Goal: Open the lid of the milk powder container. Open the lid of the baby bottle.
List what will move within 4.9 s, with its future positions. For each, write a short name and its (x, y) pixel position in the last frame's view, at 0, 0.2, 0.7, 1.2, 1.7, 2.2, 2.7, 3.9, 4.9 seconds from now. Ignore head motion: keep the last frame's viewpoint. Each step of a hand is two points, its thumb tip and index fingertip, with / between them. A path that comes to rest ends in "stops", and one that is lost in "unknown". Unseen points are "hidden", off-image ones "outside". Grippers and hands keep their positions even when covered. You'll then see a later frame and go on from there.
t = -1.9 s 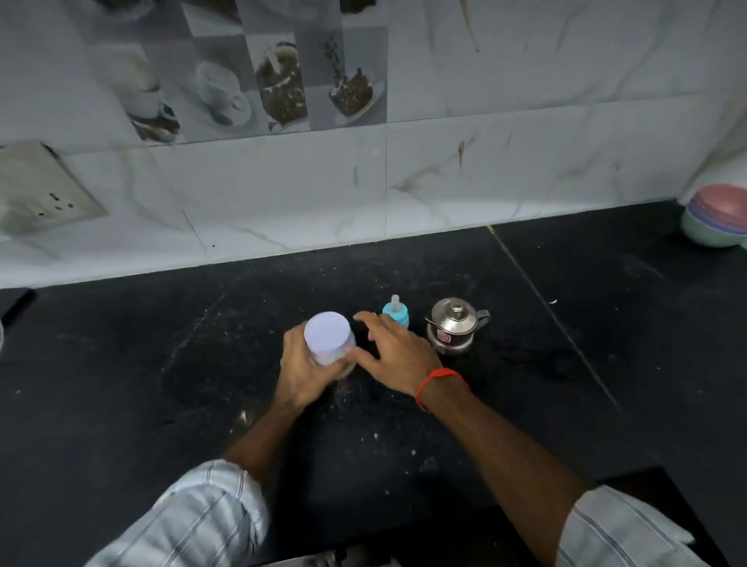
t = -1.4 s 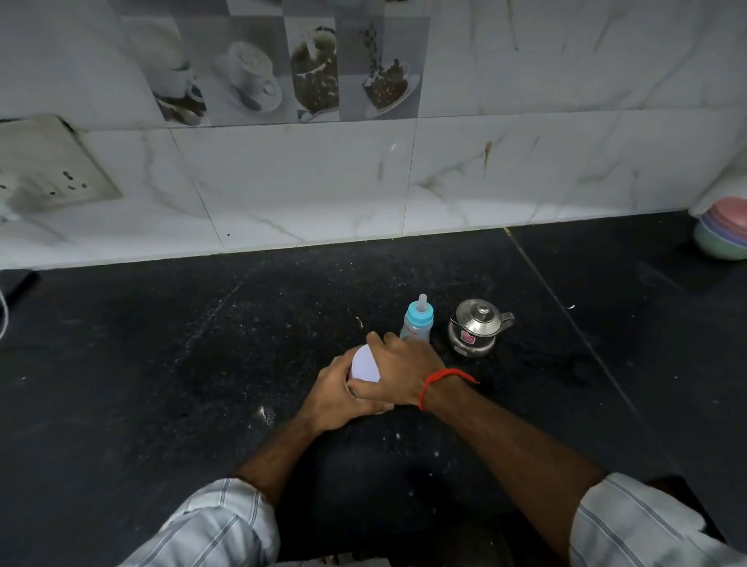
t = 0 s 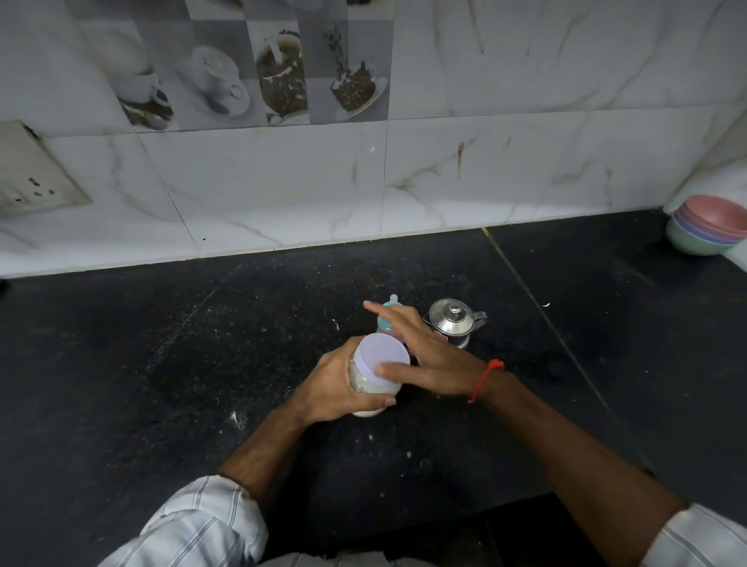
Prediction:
glass jar of milk powder: (371, 383) (371, 382) (371, 380) (354, 376) stops
round lavender jar lid: (382, 355) (382, 356) (384, 357) (414, 388) (410, 415) stops
clear printed baby bottle: (389, 331) (389, 331) (389, 331) (389, 331) (389, 331) (393, 315) (401, 403) (365, 375) (285, 369)
blue bottle cap with nipple: (391, 310) (391, 310) (391, 310) (391, 310) (391, 310) (391, 292) (408, 375) (444, 314) (442, 430)
left hand: (393, 400)/(381, 339) (396, 402)/(383, 340) (393, 410)/(382, 340) (375, 406)/(350, 343) (363, 308)/(359, 292) (406, 309)/(390, 288) (443, 423)/(416, 379) (398, 391)/(380, 355) (323, 363)/(290, 343)
right hand: (374, 371)/(365, 307) (363, 377)/(364, 332) (366, 378)/(375, 341) (409, 413)/(418, 380) (417, 423)/(425, 401) (440, 371)/(441, 369) (384, 360)/(410, 360) (429, 348)/(449, 280) (358, 349)/(368, 346)

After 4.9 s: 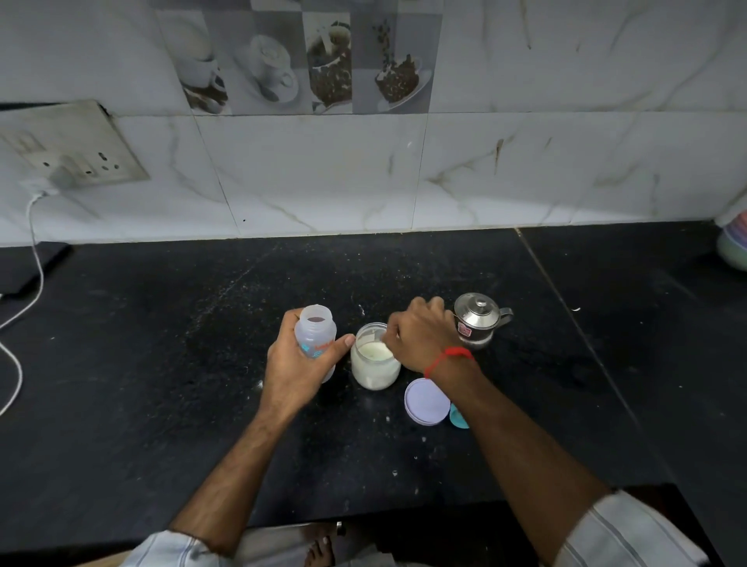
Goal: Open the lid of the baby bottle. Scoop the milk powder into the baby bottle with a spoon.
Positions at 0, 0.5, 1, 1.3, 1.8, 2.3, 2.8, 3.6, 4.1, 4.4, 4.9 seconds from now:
clear printed baby bottle: (315, 340) (321, 360) (329, 365) (334, 367) (349, 375) (335, 360) (329, 355) (338, 351) (335, 351) (340, 347) (353, 324)
small plastic measuring spoon: hidden hidden hidden hidden hidden (383, 344) (391, 344) (397, 347) (394, 339) (389, 314) (379, 295)
left hand: (350, 339)/(320, 317) (353, 361)/(329, 342) (358, 368)/(334, 349) (365, 369)/(342, 350) (375, 379)/(356, 355) (370, 368)/(337, 344) (362, 362)/(328, 336) (357, 363)/(335, 333) (356, 362)/(334, 333) (360, 359)/(339, 329) (372, 332)/(353, 305)

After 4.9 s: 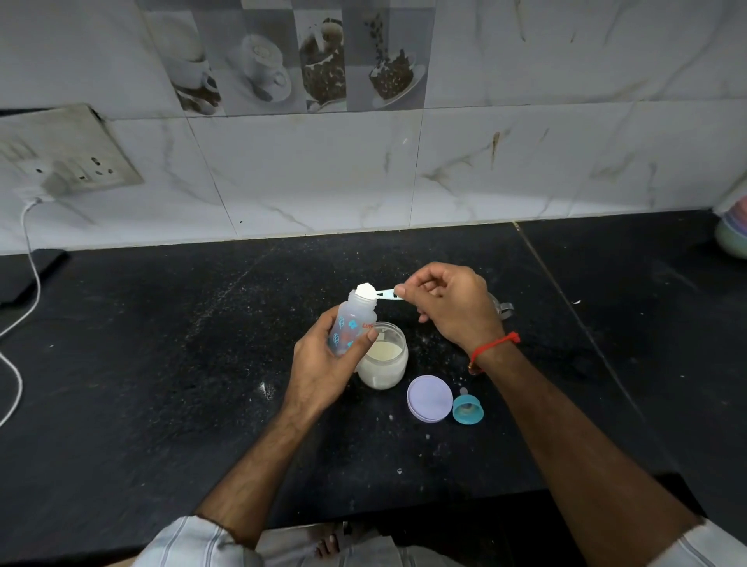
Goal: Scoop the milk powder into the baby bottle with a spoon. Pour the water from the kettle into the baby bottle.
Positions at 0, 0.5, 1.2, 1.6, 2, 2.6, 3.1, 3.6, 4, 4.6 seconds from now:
clear printed baby bottle: (353, 324) (366, 313) (369, 316) (368, 314) (366, 316) (352, 318) (334, 336) (341, 338) (370, 330) (445, 344)
small plastic measuring spoon: (378, 293) (394, 289) (393, 288) (391, 279) (389, 284) (398, 278) (387, 338) hidden hidden hidden
small steel kettle: (494, 309) (494, 309) (494, 309) (494, 309) (494, 309) (494, 309) (494, 309) (494, 309) (494, 309) (535, 317)
left hand: (372, 331)/(352, 304) (385, 321)/(368, 291) (389, 322)/(374, 296) (385, 322)/(370, 295) (382, 326)/(369, 297) (370, 327)/(353, 296) (353, 344)/(330, 313) (358, 348)/(336, 316) (395, 342)/(362, 307) (466, 356)/(439, 317)
right hand: (396, 286)/(407, 290) (418, 299)/(421, 293) (419, 296)/(417, 292) (418, 293)/(417, 287) (417, 298)/(416, 291) (418, 295)/(419, 286) (386, 332)/(395, 330) (431, 310)/(433, 319) (496, 296)/(516, 287) (505, 311)/(510, 325)

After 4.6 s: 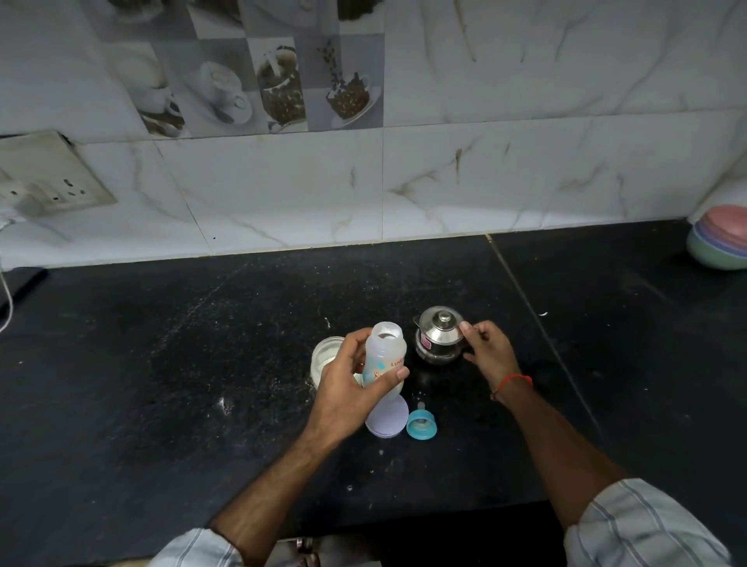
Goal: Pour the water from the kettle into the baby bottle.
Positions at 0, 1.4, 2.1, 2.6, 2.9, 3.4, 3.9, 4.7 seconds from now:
clear printed baby bottle: (384, 359) (439, 357) (442, 353) (441, 355) (439, 355) (439, 355) stops
small steel kettle: (440, 334) (511, 326) (506, 321) (507, 317) (505, 316) (502, 313) (505, 311) (506, 304)
left hand: (404, 371)/(379, 332) (461, 372)/(442, 333) (465, 367)/(443, 327) (462, 369)/(439, 329) (461, 368)/(439, 329) (460, 369)/(439, 331) (459, 372)/(438, 334) (459, 374)/(436, 336)
right hand: (462, 324)/(466, 338) (493, 292)/(510, 302) (486, 287)/(497, 293) (486, 283)/(500, 289) (486, 284)/(499, 289) (486, 282)/(499, 288) (487, 281)/(501, 286) (493, 279)/(505, 283)

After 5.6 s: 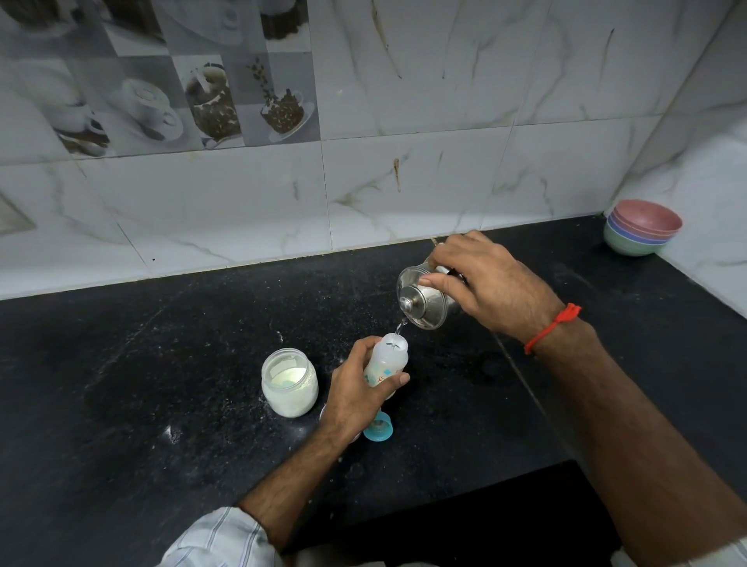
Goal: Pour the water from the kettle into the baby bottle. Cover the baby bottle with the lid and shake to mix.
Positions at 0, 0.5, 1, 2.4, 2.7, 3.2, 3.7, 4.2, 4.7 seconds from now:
clear printed baby bottle: (386, 362) (386, 361) (383, 360) (349, 355) (344, 356) (361, 366) (366, 370) (373, 371) (374, 365)
blue bottle cap with nipple: (378, 427) (378, 427) (378, 427) (385, 431) (397, 391) (364, 332) (378, 339) (378, 339) (388, 342)
small steel kettle: (430, 296) (428, 301) (429, 316) (409, 338) stops
left hand: (407, 374)/(384, 340) (407, 373)/(384, 339) (405, 371)/(382, 337) (366, 364)/(339, 332) (361, 366)/(337, 336) (384, 372)/(361, 336) (392, 380)/(374, 336) (395, 378)/(375, 337) (394, 377)/(384, 332)
right hand: (423, 276)/(434, 277) (424, 280)/(437, 283) (436, 289)/(449, 301) (378, 434)/(373, 412) (395, 389)/(397, 385) (374, 338)/(384, 321) (370, 347)/(381, 327) (383, 339)/(384, 321) (398, 342)/(395, 328)

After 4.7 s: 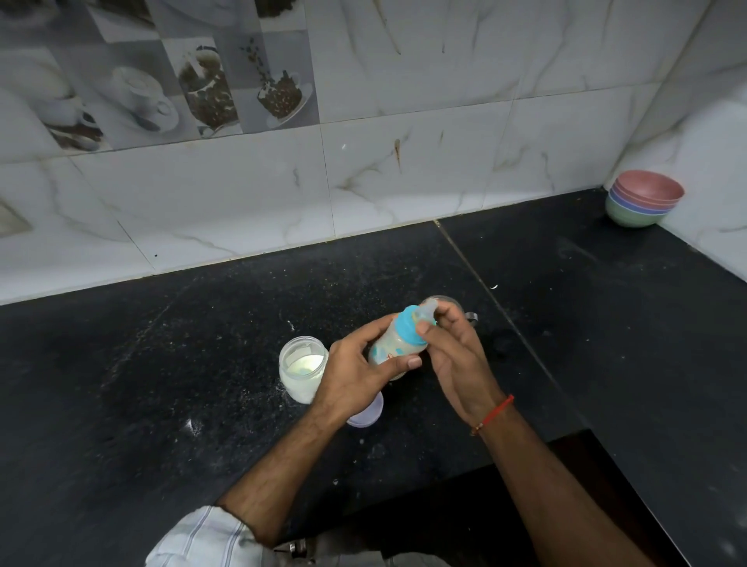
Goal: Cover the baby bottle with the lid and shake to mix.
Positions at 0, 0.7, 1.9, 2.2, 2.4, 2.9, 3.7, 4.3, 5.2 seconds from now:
clear printed baby bottle: (394, 347) (404, 346) (445, 321) (439, 322) (442, 311) (443, 306) (446, 310) (496, 261) (473, 277)
blue bottle cap with nipple: (416, 323) (433, 310) (480, 293) (461, 290) (474, 281) (476, 276) (470, 269) (562, 251) (517, 254)
left hand: (415, 358)/(403, 314) (425, 350)/(416, 309) (366, 329)/(348, 273) (370, 327)/(364, 276) (364, 322)/(357, 273) (369, 320)/(365, 274) (370, 314)/(364, 271) stops
right hand: (419, 323)/(415, 310) (395, 295)/(400, 305) (440, 295)/(467, 282) (426, 295)/(451, 281) (433, 289)/(462, 273) (441, 284)/(467, 269) (432, 283)/(457, 268) (501, 249)/(532, 237) (476, 257)/(504, 247)

